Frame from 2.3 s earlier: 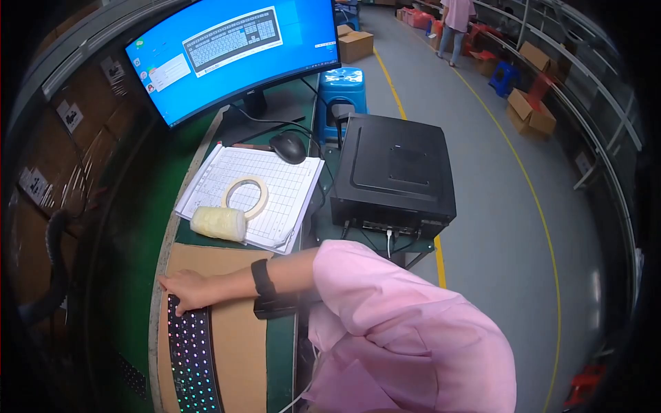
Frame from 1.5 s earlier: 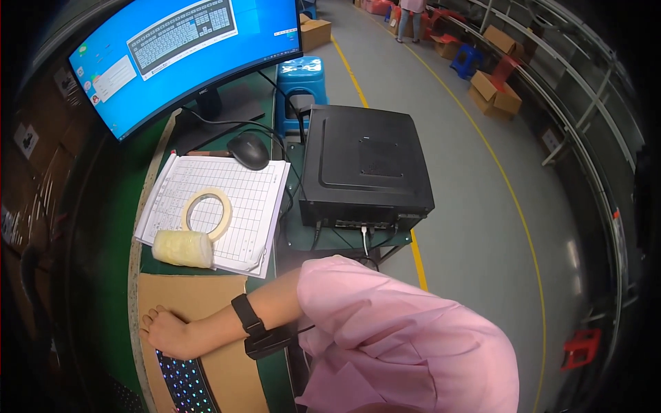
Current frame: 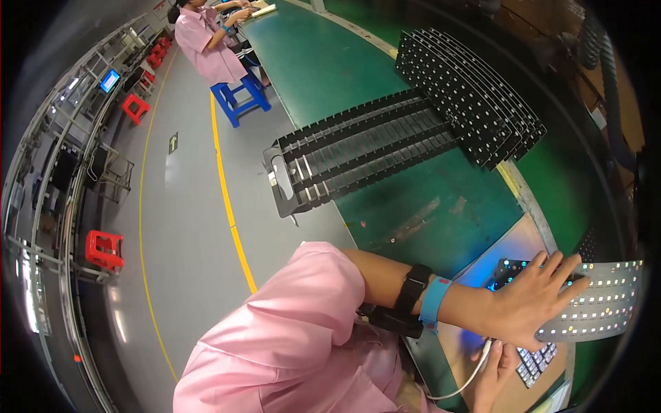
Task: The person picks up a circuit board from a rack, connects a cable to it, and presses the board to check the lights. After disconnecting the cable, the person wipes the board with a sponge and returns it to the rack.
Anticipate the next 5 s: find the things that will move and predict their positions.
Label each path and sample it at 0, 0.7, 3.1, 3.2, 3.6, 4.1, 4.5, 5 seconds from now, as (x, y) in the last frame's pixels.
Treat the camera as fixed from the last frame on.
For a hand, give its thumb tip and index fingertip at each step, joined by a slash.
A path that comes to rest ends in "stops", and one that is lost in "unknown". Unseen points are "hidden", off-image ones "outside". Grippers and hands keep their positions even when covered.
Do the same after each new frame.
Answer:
black keyboard circuit board: (568, 299) (579, 281) (576, 232) (575, 232) (573, 232) (575, 225) (577, 220) (584, 227)
white USB cable: (465, 384) (456, 384) (440, 385) (440, 385) (438, 386) (436, 386) (434, 386) outside
left hand: (537, 341)/(583, 272) (533, 325)/(589, 258) (550, 273)/(597, 197) unknown
right hand: (500, 341)/(488, 340) (500, 325)/(483, 341) (478, 341)/(458, 352) (478, 342)/(458, 353) unknown

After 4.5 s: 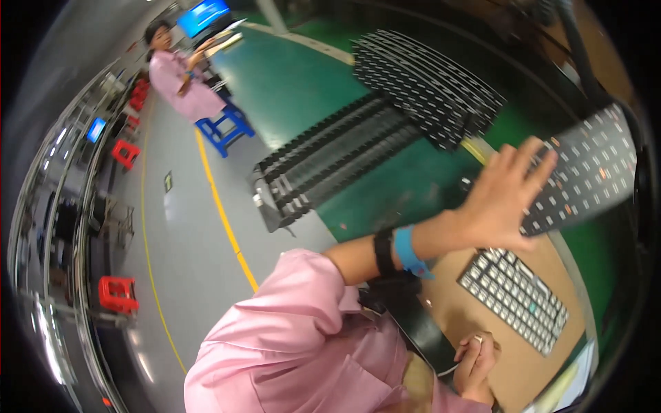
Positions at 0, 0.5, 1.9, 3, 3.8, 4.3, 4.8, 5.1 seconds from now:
black keyboard circuit board: (563, 181) (587, 211) (579, 271) stops
black keyboard circuit board: (408, 100) (408, 100) (409, 97) (453, 37) (566, 262) (504, 266) stops
white USB cable: (448, 371) outside (497, 407) (530, 368) (520, 377) (507, 380) (511, 370) (517, 365)
left hand: (528, 238)/(549, 155) (577, 246)/(574, 195) (422, 131)/(450, 93) (540, 155)/(578, 104) (586, 273)/(581, 259) (501, 337)/(505, 331) (492, 282)/(524, 259) (489, 279)/(525, 259)
right hand: (482, 335)/(471, 345) (552, 397)/(540, 395) (542, 375)/(530, 378) (572, 332)/(561, 331) (574, 345)/(578, 340) (553, 316)/(558, 314) (552, 309)/(555, 306) (551, 308)/(555, 305)

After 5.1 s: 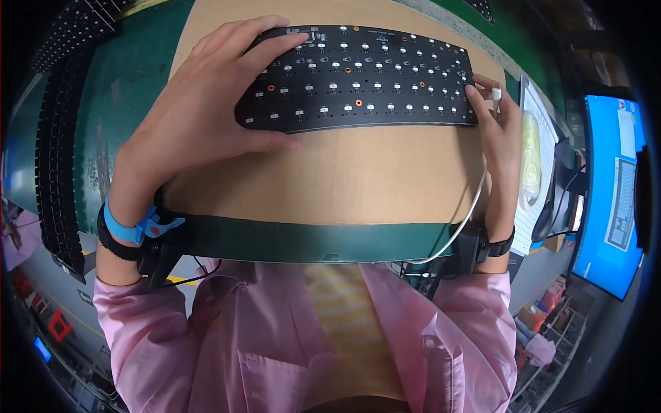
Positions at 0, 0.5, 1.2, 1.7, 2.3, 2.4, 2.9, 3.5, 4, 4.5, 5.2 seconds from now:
black keyboard circuit board: (341, 77) (344, 74) (339, 86) (350, 78) (348, 76) (350, 76) (347, 79) (352, 77) (357, 77) (283, 62) (257, 71)
white USB cable: (471, 209) (465, 193) (457, 204) (475, 190) (469, 192) (469, 193) (473, 192) (479, 186) (475, 190) (385, 191) (267, 146)
left hand: (267, 130)/(306, 35) (270, 125)/(319, 41) unknown
right hand: (468, 87)/(470, 77) (460, 86)/(464, 73) (462, 98)/(469, 84) (459, 91)/(467, 77) (458, 89)/(464, 76) (458, 88)/(465, 77) (460, 88)/(467, 77) (462, 88)/(469, 78) (464, 89)/(468, 77) (414, 95)/(396, 84) (260, 158)/(266, 173)

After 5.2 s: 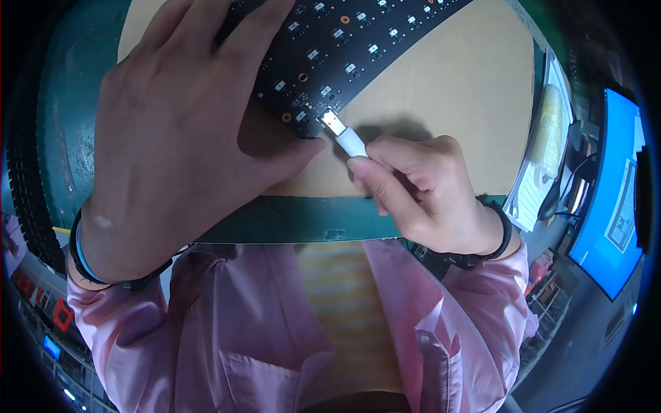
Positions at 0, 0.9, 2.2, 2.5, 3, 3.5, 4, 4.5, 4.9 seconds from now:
black keyboard circuit board: (336, 41) (528, 208) hidden hidden hidden hidden hidden hidden hidden
keyboard switch plate with white switches: hidden (424, 22) (439, 59) (444, 40) (436, 43) (396, 64) (437, 49) (444, 50) (411, 53)
white USB cable: (349, 142) (402, 256) stops
pale yellow sponge roll: (550, 126) (550, 126) (550, 126) (550, 126) (550, 126) hidden (593, 114) (572, 97) (557, 81)
right hand: (358, 167)/(366, 183) (556, 140)/(557, 117) (548, 204)/(564, 180) (572, 200)/(603, 178) (580, 120)/(583, 111) unknown

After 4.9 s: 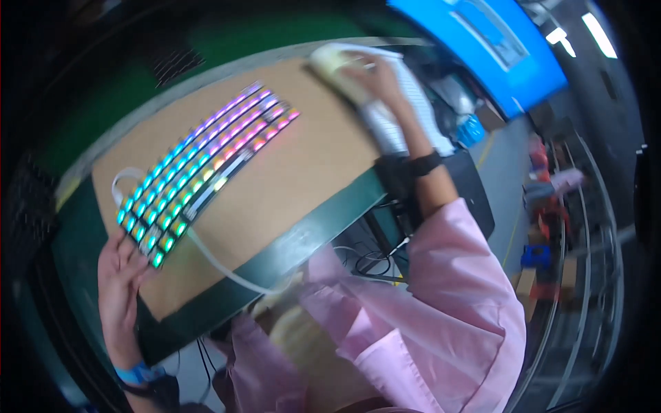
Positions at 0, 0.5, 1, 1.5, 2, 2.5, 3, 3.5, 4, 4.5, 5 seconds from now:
black keyboard circuit board: hidden hidden (182, 168) (197, 167) (171, 97) (103, 68) (129, 69) (180, 83) stops
black keyboard circuit board: (51, 236) (51, 236) (51, 236) (51, 236) (51, 236) (51, 236) (51, 236) (51, 236) (52, 237) (64, 199) (207, 161)
keyboard switch plate with white switches: (198, 170) (201, 173) (173, 121) (191, 141) (208, 157) stops
white USB cable: (225, 271) (225, 271) (225, 271) (225, 271) (262, 199) (305, 203) (303, 223) (313, 215) (310, 214) (341, 172) (346, 177)
pale yellow sponge roll: (339, 70) (366, 55) stops
left hand: (144, 253)/(136, 220) (141, 270)/(119, 236) (116, 236)/(115, 245) (166, 221)/(136, 179) (186, 129)/(132, 75) (127, 83)/(78, 54) (133, 51)/(109, 69) (52, 245)/(30, 221) (63, 250)/(33, 235) (104, 189)/(54, 130) (207, 206)/(189, 145)
right hand: (343, 78)/(349, 60) (262, 173)/(237, 118) (259, 108)/(269, 41) (234, 103)/(215, 68) (193, 173)/(199, 174) (231, 133)/(240, 148) (220, 174)/(227, 170) (218, 178)/(223, 181) (219, 194)/(225, 199) (352, 28)/(335, 31) (265, 115)/(277, 98)

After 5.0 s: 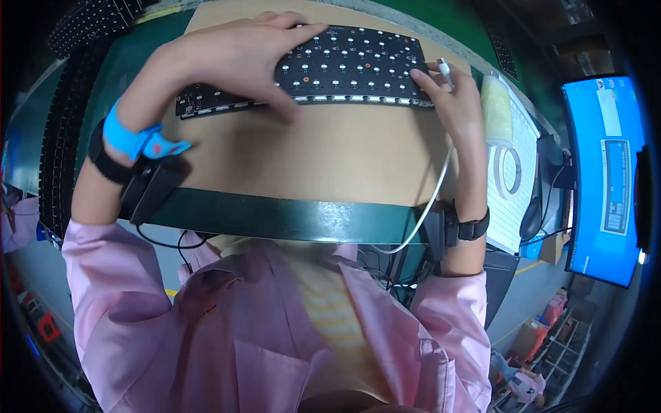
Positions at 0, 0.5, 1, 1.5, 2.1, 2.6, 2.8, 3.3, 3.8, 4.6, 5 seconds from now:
black keyboard circuit board: (315, 64) (298, 61) (292, 62) (292, 53) (308, 74) (293, 46) (293, 55) stops
white USB cable: (434, 196) (428, 176) (417, 174) (413, 136) (404, 122) (393, 117) (388, 102) (404, 120) (414, 134) (409, 138) (411, 124)
left hand: (285, 107)/(326, 25) (244, 95)/(291, 27) (256, 99)/(290, 25) (238, 74)/(264, 15) unknown
right hand: (416, 75)/(430, 71) (406, 71)/(421, 66) (398, 69)/(415, 64) (397, 57)/(408, 52) (396, 58)/(407, 51) (393, 53)/(405, 45) (400, 53)/(409, 44) (400, 56)/(411, 48) (398, 62)/(411, 58) (396, 65)/(410, 55) (392, 59)/(405, 50)

